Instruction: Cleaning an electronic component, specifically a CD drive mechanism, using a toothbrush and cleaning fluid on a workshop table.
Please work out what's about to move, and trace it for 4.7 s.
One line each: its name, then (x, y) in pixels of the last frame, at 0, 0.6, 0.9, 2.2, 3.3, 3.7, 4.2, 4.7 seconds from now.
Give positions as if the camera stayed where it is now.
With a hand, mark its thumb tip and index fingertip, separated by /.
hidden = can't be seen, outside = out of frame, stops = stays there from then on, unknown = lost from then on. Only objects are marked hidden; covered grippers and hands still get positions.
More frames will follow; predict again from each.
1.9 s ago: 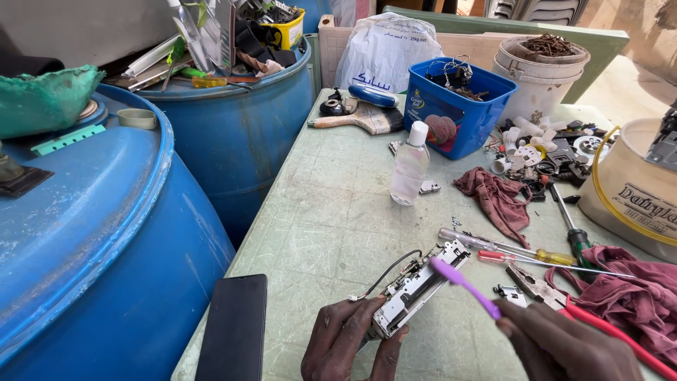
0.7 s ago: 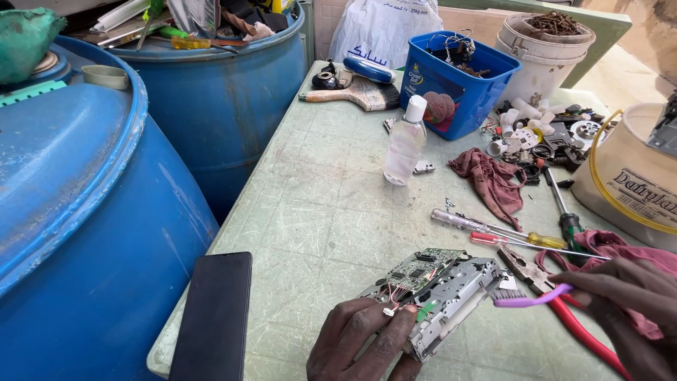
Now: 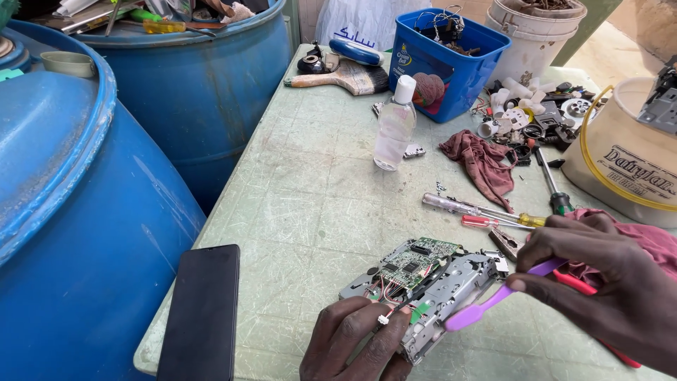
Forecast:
purple toothbrush: (510, 288) (500, 291) (514, 300) hidden (600, 291) (588, 300) (581, 303) (587, 294)
left hand: (393, 331)/(406, 313) (385, 336)/(405, 311) (389, 332)/(398, 308) (404, 333)/(396, 303) stops
right hand: (512, 286)/(521, 288) (501, 286)/(527, 291) (514, 305)/(522, 303) (471, 352)/(423, 317) (570, 295)/(537, 280) (518, 295)/(503, 284) (518, 303)/(498, 287) (534, 292)/(510, 281)

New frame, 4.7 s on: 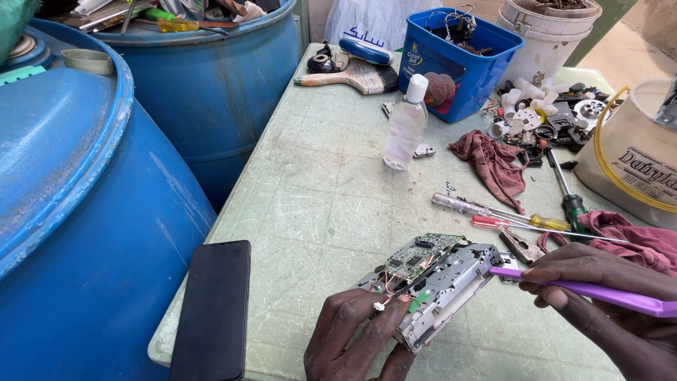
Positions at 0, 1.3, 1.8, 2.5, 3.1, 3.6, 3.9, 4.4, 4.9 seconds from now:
silver metal CD drive mechanism: (428, 287) (427, 286) (431, 287) (429, 288) (423, 272) (375, 238) (377, 244) (389, 268) (383, 270)
purple toothbrush: (603, 294) (578, 295) (553, 300) (548, 307) (488, 323) (500, 314) (502, 301) (526, 275) (499, 271)
left hand: (406, 331)/(409, 299) (412, 325)/(405, 297) (413, 328)/(407, 298) (417, 324)/(407, 299) (411, 314)/(392, 277) (357, 271)/(333, 235) (349, 264)/(335, 225) (337, 262)/(333, 231) (335, 260)/(332, 230)
right hand: (547, 292)/(523, 280) (574, 332)/(555, 275) (569, 304)/(538, 268) (562, 307)/(537, 263) (491, 337)/(496, 325) (505, 324)/(498, 311) (508, 313)/(499, 305) (525, 297)/(513, 289) (490, 299)/(479, 275)

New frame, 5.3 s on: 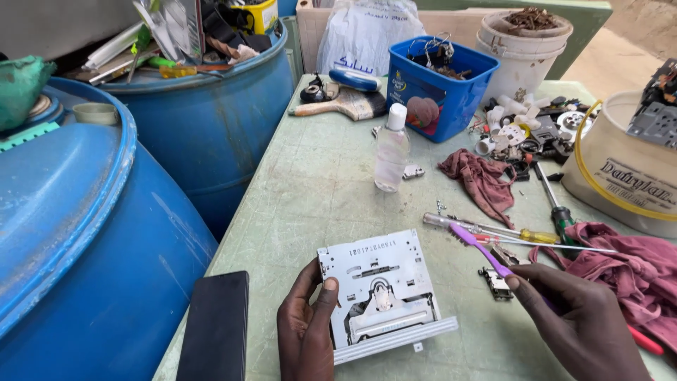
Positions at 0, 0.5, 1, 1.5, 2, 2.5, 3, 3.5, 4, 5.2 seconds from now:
silver metal CD drive mechanism: (379, 293) (378, 274) (377, 273) (379, 293) (390, 315) (385, 304) (370, 287) (375, 278) (365, 284) (365, 284)
purple toothbrush: (501, 270) (451, 263) (443, 274) stops
clear plastic bottle with white cap: (391, 151) (391, 151) (391, 151) (391, 151) (391, 151) (391, 151) (391, 151) (391, 151) (445, 187) (472, 270)
left hand: (334, 279)/(332, 250) (342, 246)/(343, 245) (335, 236)/(317, 216) (340, 257)/(348, 220) (311, 251)/(325, 233) (324, 238)/(343, 235) (341, 231)/(354, 219) (357, 267)/(328, 236) (381, 324)/(321, 258) (364, 332)/(316, 263)
right hand: (509, 290)/(500, 278) (453, 278)/(460, 265) (413, 263)/(419, 220) (416, 279)/(419, 224) (422, 313)/(410, 273) (411, 287)/(402, 267) (378, 260)/(381, 251) (398, 183)/(420, 155) (432, 190)/(432, 152) (469, 281)/(461, 270)

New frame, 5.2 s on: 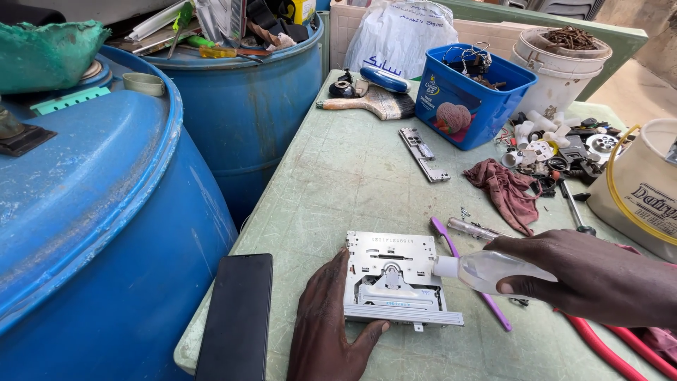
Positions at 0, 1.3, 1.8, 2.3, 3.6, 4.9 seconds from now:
clear plastic bottle with white cap: (497, 273) (408, 163) stops
large maroon cloth: (658, 337) (658, 337) (662, 329) (667, 320) (484, 350) (479, 318)
left hand: (384, 323)/(344, 250) (367, 316)/(357, 260) (365, 315)/(356, 261) (388, 331)/(383, 264) (396, 337)/(393, 294) (398, 334)/(392, 293)
right hand: (498, 283)/(486, 272) (472, 197)/(479, 163) unknown

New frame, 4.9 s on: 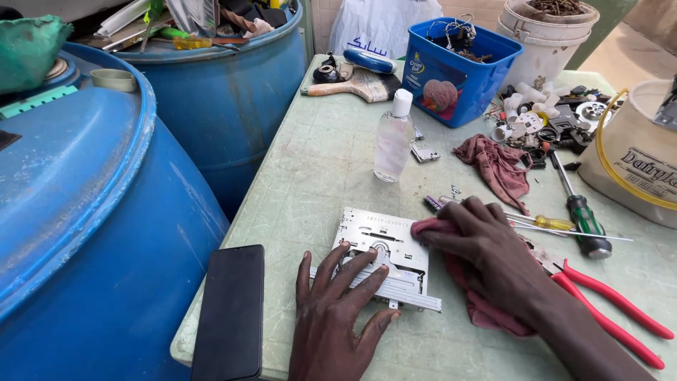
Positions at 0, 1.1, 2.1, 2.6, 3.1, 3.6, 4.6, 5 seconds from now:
silver metal CD drive mechanism: (381, 257) (381, 257) (383, 257) (375, 262) (375, 262) (380, 272) stops
large maroon cloth: (476, 288) (484, 302) (501, 309) (470, 310) (471, 319) (496, 318) (537, 330) (497, 318)
left hand: (396, 310)/(389, 271) (393, 309)/(388, 271) (371, 315)/(388, 262) (361, 288)/(319, 237) (347, 288)/(332, 243) (339, 291)/(341, 242) stops
right hand: (450, 259)/(413, 236) (442, 268)/(415, 249) (480, 252)/(438, 211) (480, 303)/(431, 262) (427, 265)/(394, 234) (427, 260)/(405, 229) (418, 319)/(404, 286) (430, 277)/(402, 251)

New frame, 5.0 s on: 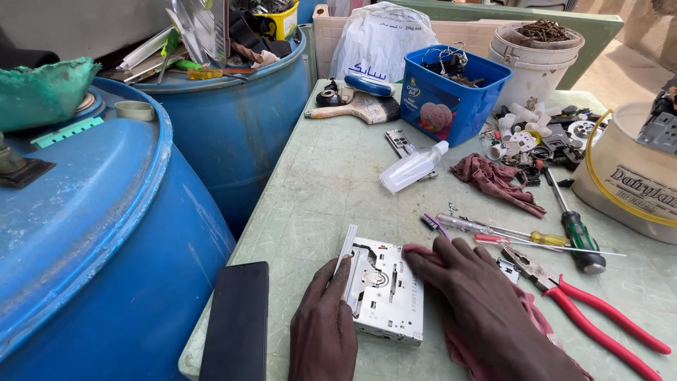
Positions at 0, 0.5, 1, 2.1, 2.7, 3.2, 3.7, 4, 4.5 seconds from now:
clear plastic bottle with white cap: (411, 168) (411, 168) (412, 168) (509, 273) (473, 296) (479, 299) (488, 279) (410, 171) (396, 166)
large maroon cloth: (487, 328) (539, 345) stops
left hand: (338, 305)/(346, 255) (344, 307)/(350, 260) (348, 310)/(350, 258) (347, 300)/(338, 260) stops
right hand: (429, 292)/(402, 267) (493, 259)/(501, 277) (417, 148)/(446, 170) (502, 294)/(478, 244) (481, 317)/(457, 283) (492, 321)/(461, 282) (491, 289)/(467, 261) (415, 174)/(407, 136) (398, 171)/(398, 152)

